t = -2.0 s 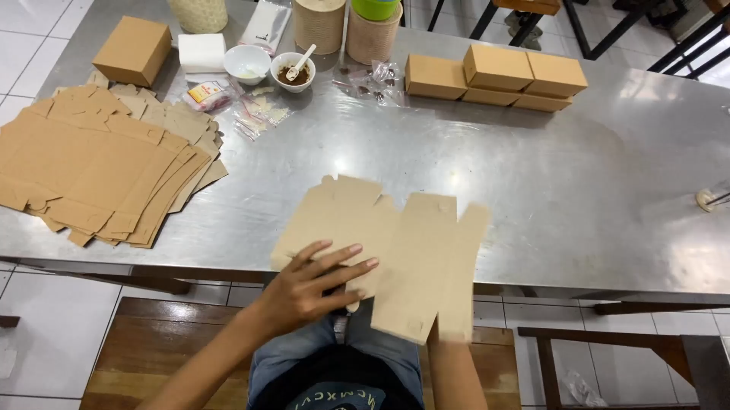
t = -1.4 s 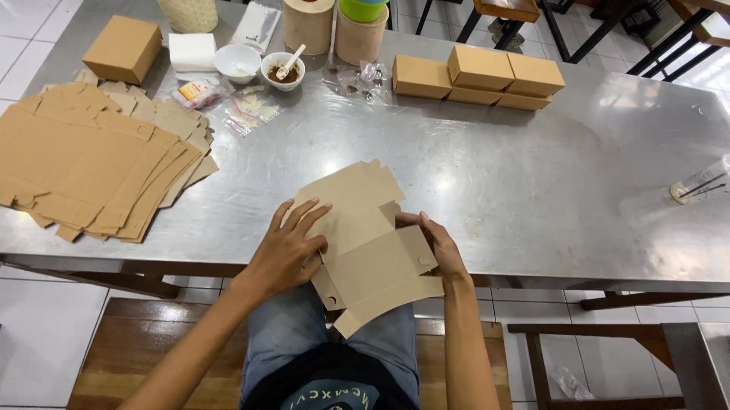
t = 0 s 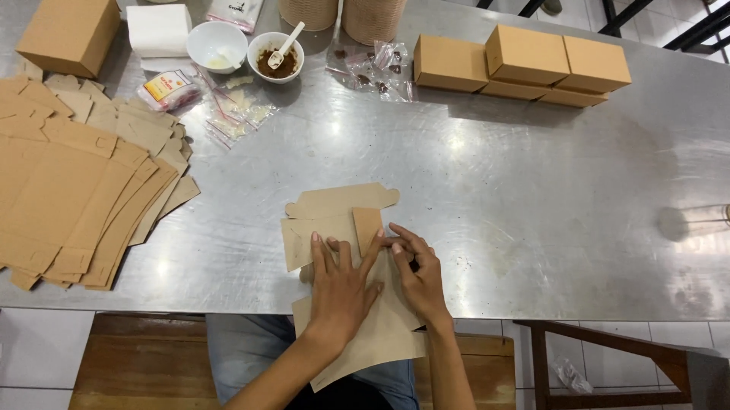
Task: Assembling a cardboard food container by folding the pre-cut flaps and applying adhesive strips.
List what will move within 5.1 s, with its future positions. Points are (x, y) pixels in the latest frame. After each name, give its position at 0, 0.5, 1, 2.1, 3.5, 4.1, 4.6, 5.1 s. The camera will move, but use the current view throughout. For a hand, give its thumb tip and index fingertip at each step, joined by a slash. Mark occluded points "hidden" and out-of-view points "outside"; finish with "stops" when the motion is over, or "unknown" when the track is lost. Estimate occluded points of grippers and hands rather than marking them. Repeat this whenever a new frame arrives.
flat die-cut cardboard box blank: (356, 285) (349, 285) (334, 289) (336, 277) (337, 283) stops
left hand: (383, 282)/(379, 231) (374, 294)/(368, 248) (378, 291)/(361, 256) (373, 281)/(361, 251) (373, 293)/(360, 235) (356, 264)/(359, 239) (353, 264)/(359, 240) (297, 252)/(296, 231)
right hand: (395, 246)/(388, 225) (401, 250)/(396, 234) (366, 260)/(373, 216) (379, 223)/(378, 211) (376, 233)/(378, 213) (375, 238)/(376, 215) (370, 264)/(376, 208) (373, 238)/(378, 208)

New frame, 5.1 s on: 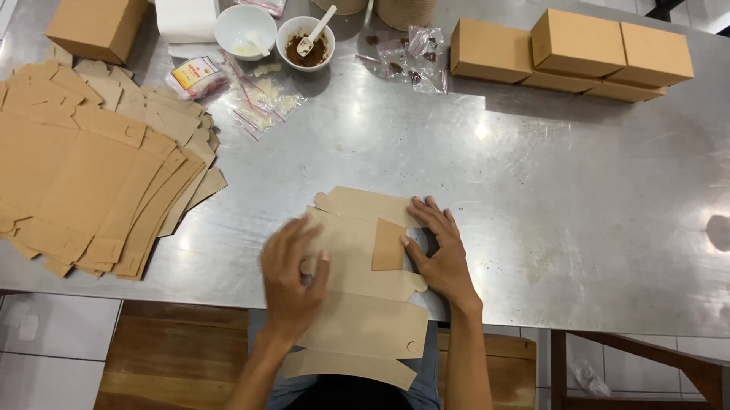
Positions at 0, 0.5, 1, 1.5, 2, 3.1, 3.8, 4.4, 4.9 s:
flat die-cut cardboard box blank: (359, 285) (356, 282) (355, 287) (371, 279) (380, 279) stops
left hand: (323, 252)/(322, 230) (318, 247)/(306, 218) (344, 285)/(341, 244) (353, 250)/(360, 231) (346, 217)/(343, 195) (346, 236)/(342, 194) (345, 236)/(345, 195) (349, 251)/(345, 191) (347, 234)/(341, 188)
right hand: (401, 239)/(407, 207) (400, 231)/(400, 213) (384, 242)/(381, 221) (368, 233)/(376, 209) (372, 231)/(388, 194) stops

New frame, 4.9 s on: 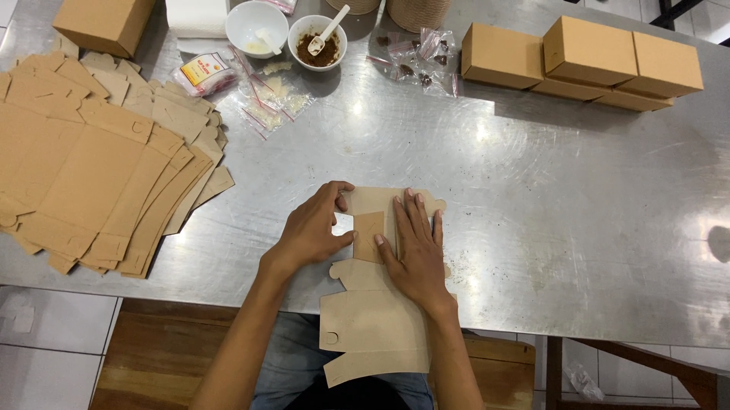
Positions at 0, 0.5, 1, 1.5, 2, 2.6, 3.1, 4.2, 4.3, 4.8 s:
flat die-cut cardboard box blank: (383, 284) (384, 283) (383, 282) (383, 283) (384, 282) (384, 283) (383, 283) (390, 286) (392, 288) (409, 259)
left hand: (354, 238)/(349, 191) (349, 221)/(350, 189) (351, 246)/(352, 195) (357, 244)/(352, 196) (354, 220)/(351, 196) (353, 250)/(350, 198) (350, 259)/(353, 197) (361, 227)/(347, 200) (366, 245)/(347, 211) (360, 238)/(343, 193)

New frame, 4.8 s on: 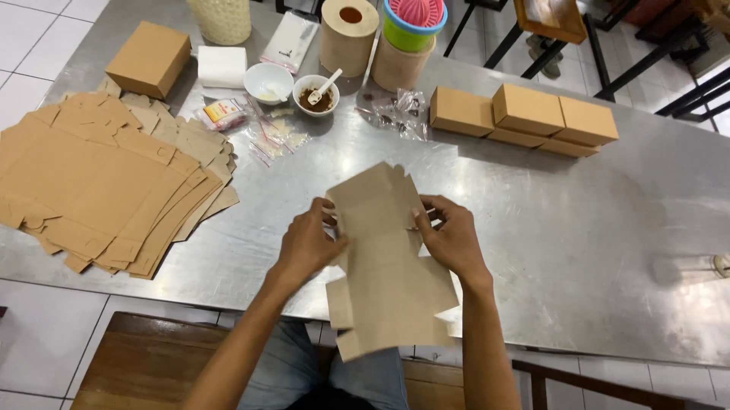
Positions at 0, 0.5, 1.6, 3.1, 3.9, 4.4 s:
flat die-cut cardboard box blank: (386, 262) (360, 237) (352, 257) (353, 251) stops
left hand: (345, 243)/(331, 208) (311, 238)/(296, 229) (317, 211)/(298, 186) (371, 288)/(357, 257) stops
right hand: (417, 213)/(410, 200) (424, 226)/(430, 214) (403, 279)/(406, 262) (382, 294)/(384, 271) (385, 280)/(389, 265) (384, 299)/(390, 270)

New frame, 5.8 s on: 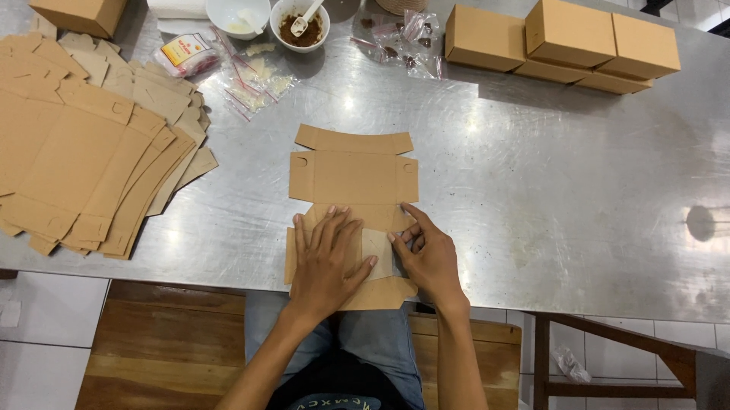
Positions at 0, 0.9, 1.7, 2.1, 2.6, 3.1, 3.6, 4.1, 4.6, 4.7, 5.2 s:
left hand: (376, 259)/(361, 224) (375, 259)/(361, 224) (307, 287)/(287, 243) (313, 293)/(301, 246) (332, 285)/(336, 252) (324, 259)/(330, 237) (316, 234)/(309, 209) (319, 260)/(311, 206) (317, 272)/(313, 205) (317, 266)/(313, 205) (315, 235)/(311, 203)
right hand: (392, 239)/(403, 209) (394, 272)/(402, 213) (390, 236)/(400, 210) (389, 238)/(394, 218) (347, 244)/(356, 228) (352, 233)/(356, 214) stops

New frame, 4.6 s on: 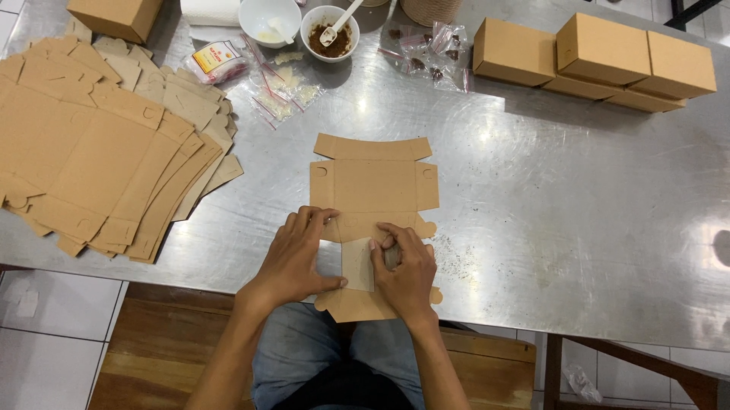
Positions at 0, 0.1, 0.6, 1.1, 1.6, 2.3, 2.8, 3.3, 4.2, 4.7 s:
left hand: (339, 284)/(337, 216) (339, 278)/(337, 216) (338, 246)/(335, 214) (342, 272)/(337, 216) (339, 289)/(340, 218) (337, 258)/(334, 218) (340, 252)/(333, 218) (340, 280)/(339, 222) (340, 255)/(341, 227) (340, 256)/(341, 225)

